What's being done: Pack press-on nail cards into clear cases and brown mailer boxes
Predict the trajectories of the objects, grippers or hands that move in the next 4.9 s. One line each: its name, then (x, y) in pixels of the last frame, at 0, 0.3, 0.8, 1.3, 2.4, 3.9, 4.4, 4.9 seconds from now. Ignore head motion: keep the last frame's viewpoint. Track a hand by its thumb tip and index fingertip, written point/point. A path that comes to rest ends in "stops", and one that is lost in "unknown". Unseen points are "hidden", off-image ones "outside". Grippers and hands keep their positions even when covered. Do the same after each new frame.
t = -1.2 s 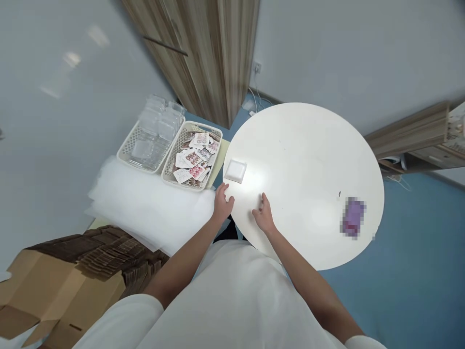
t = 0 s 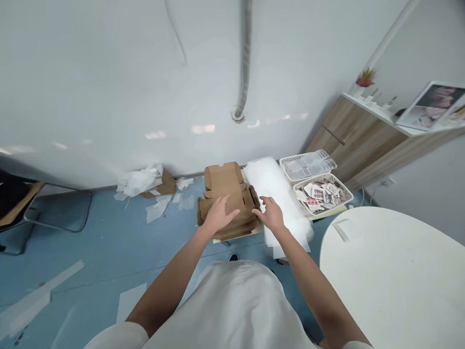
brown cardboard mailer box: (227, 192) (225, 195) (223, 192) (226, 188) (379, 282) (404, 324) (396, 320) (394, 322)
left hand: (237, 212)/(232, 197) (229, 226)/(224, 208) (222, 216)/(225, 217) (218, 214)/(224, 211) (327, 267)/(323, 256) (353, 324)/(369, 322) (363, 318)/(382, 307) (364, 321)/(395, 313)
right hand: (256, 209)/(260, 199) (253, 201)/(250, 198) (243, 208)/(245, 200) (242, 217)/(250, 201) outside/(446, 336) outside outside outside

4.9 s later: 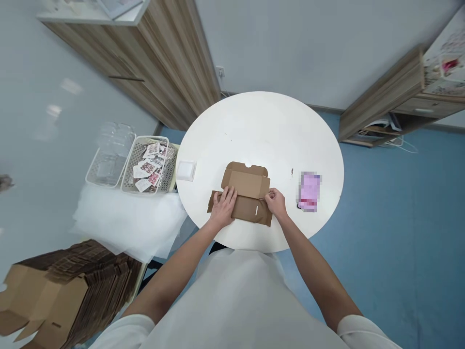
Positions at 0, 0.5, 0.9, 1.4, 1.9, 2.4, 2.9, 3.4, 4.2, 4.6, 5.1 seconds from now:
brown cardboard mailer box: (245, 194) (240, 201) (235, 200) (230, 206) (230, 209) (229, 209) (232, 210) (234, 212) (248, 199) (256, 189) (257, 187)
left hand: (233, 217)/(238, 192) (228, 223)/(230, 199) (210, 212)/(208, 200) (213, 211)/(216, 206) (213, 216)/(214, 203) (216, 232)/(218, 200) (221, 240)/(222, 204) (224, 243)/(223, 207) (236, 224)/(228, 197) (240, 216)/(238, 200) (238, 221)/(232, 203)
right hand: (267, 194)/(266, 192) (248, 230)/(249, 202) (246, 228)/(246, 203) (233, 239)/(239, 208) (233, 241)/(237, 210) (235, 234)/(250, 211) (247, 228)/(253, 218) (252, 229)/(253, 227) (259, 224)/(266, 212) (265, 217)/(272, 204) (267, 219)/(277, 209)

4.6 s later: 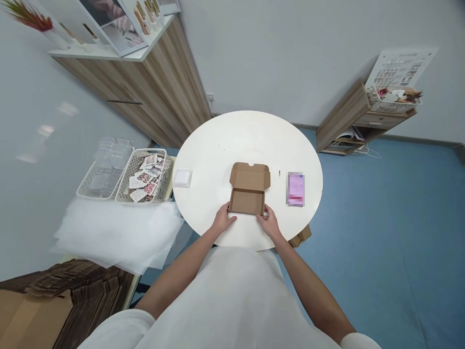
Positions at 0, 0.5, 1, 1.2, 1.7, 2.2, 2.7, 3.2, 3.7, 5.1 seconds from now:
white foam-wrapped case: (182, 177) (182, 177) (182, 177) (183, 179) (189, 185) (221, 189) (247, 201) (248, 201) (247, 203) hidden
brown cardboard mailer box: (248, 190) (250, 188) (250, 188) (250, 188) (250, 188) (250, 188) (250, 188) (250, 188) (251, 189) (239, 207)
left hand: (235, 218)/(233, 203) (234, 222)/(227, 206) (183, 194)/(176, 187) (178, 185)/(174, 178) (183, 190)/(185, 185) (213, 197)/(211, 187) (241, 211)/(242, 200) (245, 213)/(245, 202) (227, 172)/(233, 178) (230, 212)/(228, 203)
right hand: (259, 215)/(264, 204) (261, 217)/(269, 207) (208, 202)/(211, 196) (192, 188)/(197, 183) (192, 187)/(197, 183) (226, 196)/(230, 189) (254, 209)/(251, 204) (253, 209)/(250, 204) (278, 176)/(269, 183) (252, 217)/(254, 207)

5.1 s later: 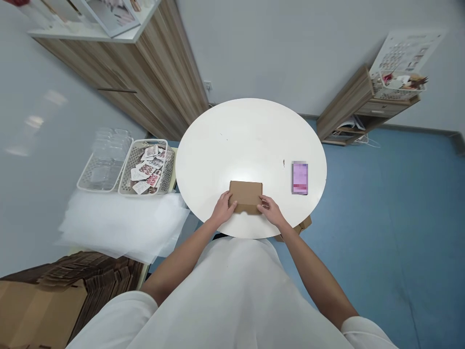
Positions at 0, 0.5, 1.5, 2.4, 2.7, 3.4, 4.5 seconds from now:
brown cardboard mailer box: (246, 197) (240, 199) (238, 204) (239, 207) (242, 207) (241, 207) (250, 211)
left hand: (237, 202)/(234, 193) (225, 218)/(224, 199) (222, 202)/(225, 191) (222, 203)/(227, 196) (224, 204)/(229, 196) (224, 207)/(230, 197) (237, 218)/(232, 204)
right hand: (259, 206)/(260, 196) (248, 219)/(256, 201) (252, 202)/(250, 207) (254, 206)/(253, 208) (257, 206)/(257, 208) (258, 212)/(258, 207) (264, 222)/(272, 217)

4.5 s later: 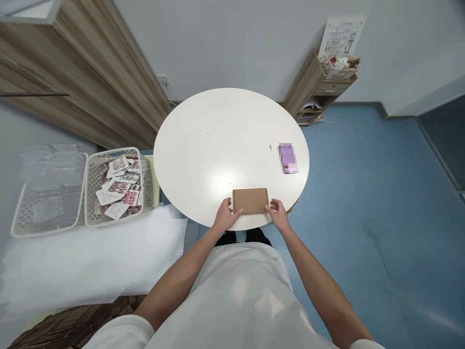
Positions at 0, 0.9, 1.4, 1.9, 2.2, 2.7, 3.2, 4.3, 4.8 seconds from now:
brown cardboard mailer box: (251, 201) (318, 207) hidden hidden hidden hidden hidden hidden hidden
red press-on nail card: (131, 197) (131, 197) (131, 197) (131, 197) (131, 197) (131, 197) (131, 197) (122, 203) (120, 217)
left hand: (242, 210)/(232, 199) (317, 216)/(302, 194) (327, 211)/(312, 195) (278, 208)/(268, 202) (236, 222)/(228, 213) (162, 274)/(160, 264) (115, 232)/(115, 227) (123, 203)/(120, 201) (117, 229)/(114, 222)
right hand: (268, 206)/(272, 200) (329, 213)/(331, 208) (326, 210)/(329, 205) (309, 194)/(309, 185) (259, 203)/(255, 196) (176, 229)/(172, 221) (138, 198)/(136, 192) (127, 201)/(129, 195) (125, 220)/(127, 205)

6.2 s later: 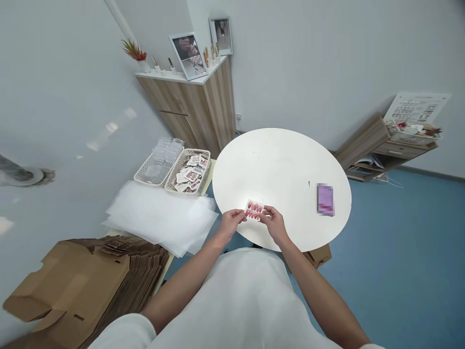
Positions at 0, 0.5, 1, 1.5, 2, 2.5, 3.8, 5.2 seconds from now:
red press-on nail card: (254, 211) (260, 206) (250, 203) (229, 189) (225, 188) (227, 183) stops
left hand: (247, 213)/(246, 213) (252, 210)/(249, 203) (245, 208)/(243, 199) (225, 193)/(224, 186) (221, 193)/(220, 185) (221, 189)/(221, 181) (224, 199)/(220, 190) (158, 206)/(159, 199)
right hand: (261, 213)/(262, 208) (269, 207)/(268, 201) (257, 203)/(257, 201) (232, 191)/(235, 186) (228, 193)/(233, 187) (229, 188)/(234, 183) (227, 198)/(234, 184) (166, 179)/(167, 174)

